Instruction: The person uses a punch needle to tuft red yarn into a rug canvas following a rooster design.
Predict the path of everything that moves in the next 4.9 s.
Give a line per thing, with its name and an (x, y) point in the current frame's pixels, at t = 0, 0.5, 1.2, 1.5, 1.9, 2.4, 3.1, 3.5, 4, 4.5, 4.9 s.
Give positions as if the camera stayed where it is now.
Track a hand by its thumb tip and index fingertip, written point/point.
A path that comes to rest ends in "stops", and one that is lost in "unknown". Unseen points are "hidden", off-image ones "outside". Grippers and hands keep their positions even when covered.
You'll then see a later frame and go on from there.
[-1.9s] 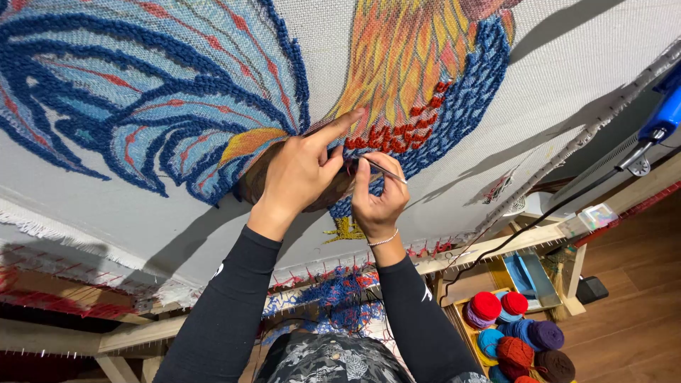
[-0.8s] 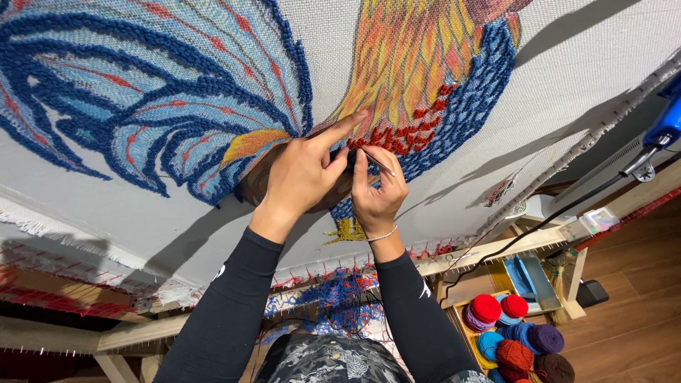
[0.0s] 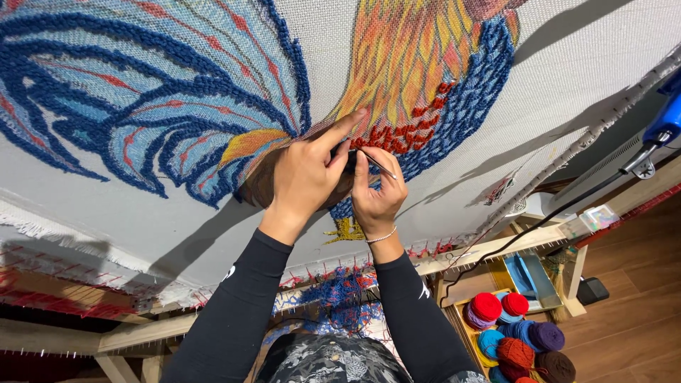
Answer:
slim metal tweezers: (377, 163) (371, 161) (378, 164) (387, 170) (377, 169) (376, 165) (379, 167) (396, 176) (378, 164) (398, 172) (379, 164)
right hand: (361, 154)/(366, 147) (360, 152)/(364, 145) (360, 155)/(366, 148) (365, 158)/(371, 153) (360, 158)/(366, 152) (360, 153)/(365, 148) (362, 155)/(367, 150) (377, 162)/(380, 156) (361, 154)/(366, 149) (378, 156)/(381, 152) (361, 154)/(367, 147)

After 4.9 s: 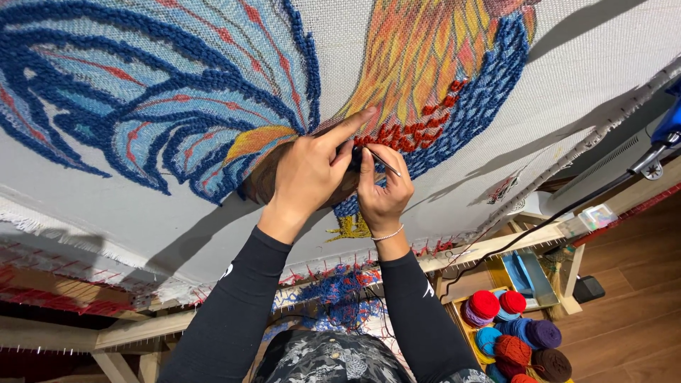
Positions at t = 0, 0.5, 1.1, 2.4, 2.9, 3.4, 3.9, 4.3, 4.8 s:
slim metal tweezers: (383, 162) (404, 173) (394, 164) (423, 176) (437, 164) (450, 168) (401, 169) (386, 167) (389, 162)
left hand: (350, 146)/(370, 106) (350, 144)/(369, 106) (351, 145)/(370, 106) (351, 151)/(365, 108) (387, 169)/(387, 148) (395, 198)/(389, 197) (369, 157)/(371, 120) (362, 153)/(370, 116) (361, 153)/(370, 116)
right hand: (366, 151)/(372, 145) (385, 160)/(388, 154) (372, 151)/(375, 148) (404, 168)/(405, 159) (418, 169)/(420, 163) (433, 171)/(441, 162) (387, 166)/(396, 161) (371, 161)/(381, 157) (372, 157)/(379, 149)

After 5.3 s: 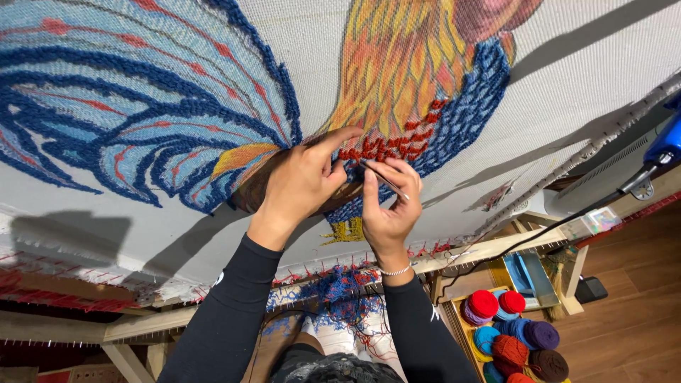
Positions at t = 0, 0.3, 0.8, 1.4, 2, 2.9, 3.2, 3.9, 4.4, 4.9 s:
slim metal tweezers: (385, 180) (375, 171) (389, 179) (393, 181) (377, 168) (375, 169) (377, 169) (377, 169) (380, 170) (396, 177)
right hand: (368, 175)/(375, 168) (360, 166)/(367, 158) (371, 170)/(377, 164) (369, 169)/(374, 164) (359, 163)/(366, 156) (359, 164)/(366, 157) (358, 163)/(366, 158) (358, 165)/(366, 159) (361, 165)/(368, 160) (377, 165)/(383, 162)

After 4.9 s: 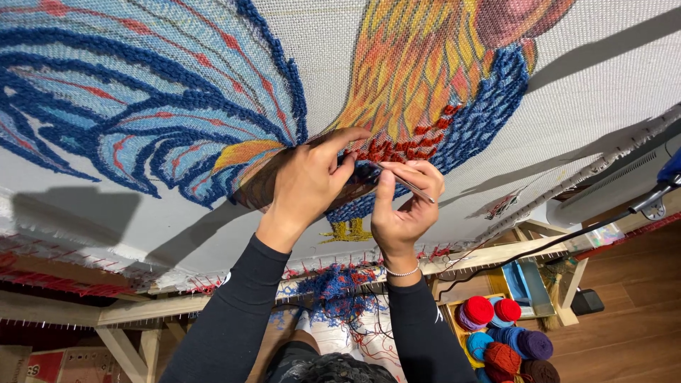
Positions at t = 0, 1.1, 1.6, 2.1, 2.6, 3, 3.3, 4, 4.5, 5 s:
slim metal tweezers: (406, 184) (397, 186) (380, 174) (400, 188) (414, 187) (433, 196) (436, 205) (445, 212) (367, 211) (366, 206)
left hand: (356, 157)/(364, 132) (360, 149)/(366, 131) (360, 146)/(365, 132) (360, 150)/(366, 133) (362, 185)/(367, 144) (362, 215)/(339, 196) (350, 203)/(350, 191) (357, 238)/(348, 235) (349, 236)/(340, 238) (351, 202)/(343, 196)
right hand: (387, 170)/(394, 167) (377, 173)/(383, 172) (367, 164)/(374, 160) (380, 176)/(388, 175) (390, 183)/(397, 178) (415, 191)/(423, 185) (421, 200)/(428, 195) (431, 209)/(435, 205) (356, 209)/(366, 210) (355, 203)/(366, 208)

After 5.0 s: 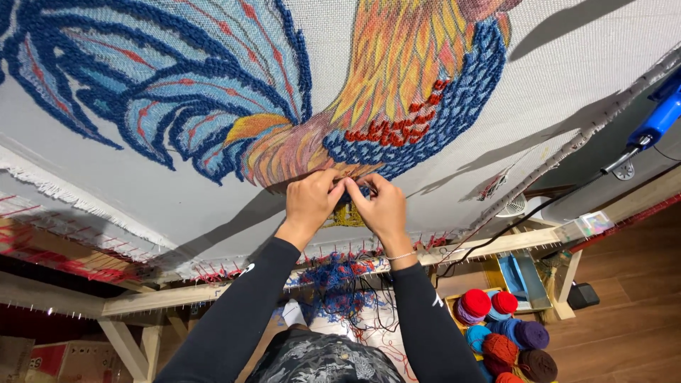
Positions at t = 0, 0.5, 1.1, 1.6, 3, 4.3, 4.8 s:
slim metal tweezers: (360, 185) (392, 174) (438, 159) (424, 159) (399, 154) (398, 151) (395, 148)
left hand: (345, 181)/(337, 177) (337, 179)/(332, 178) (375, 181)/(349, 172) (354, 197)/(345, 199) (370, 149)/(376, 114) (369, 147)/(377, 117) (365, 141)/(373, 109)
right hand: (349, 182)/(359, 188) (349, 207)/(358, 208) (428, 158)/(413, 155) (412, 161)/(414, 151) (383, 150)/(391, 142) (382, 145)/(391, 140) (379, 143)/(387, 138)

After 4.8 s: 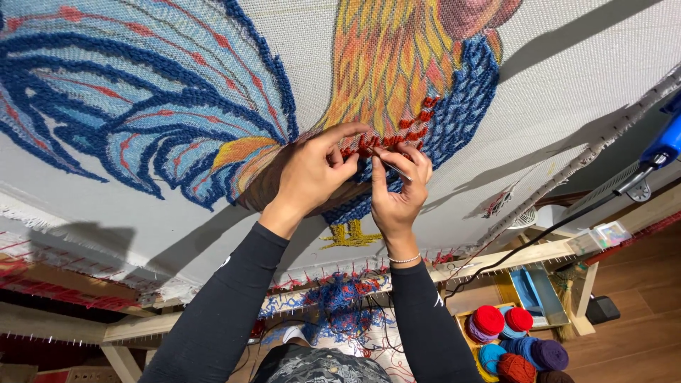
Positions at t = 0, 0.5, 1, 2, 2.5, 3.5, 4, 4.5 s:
slim metal tweezers: (388, 164) (387, 164) (405, 167) (401, 167) (383, 161) (423, 170) (421, 171) (410, 163)
left hand: (358, 158)/(365, 127) (358, 157)/(365, 126) (358, 157)/(365, 125) (358, 156)/(365, 126) (361, 156)/(368, 126) (371, 159)/(364, 153) (382, 171)/(385, 142) (379, 153)/(383, 119)
right hand: (373, 159)/(379, 154) (372, 159)/(379, 154) (387, 162)/(394, 156) (382, 163)/(388, 156) (371, 157)/(377, 152) (407, 167)/(411, 162) (405, 165)/(414, 158) (392, 156)/(399, 149)

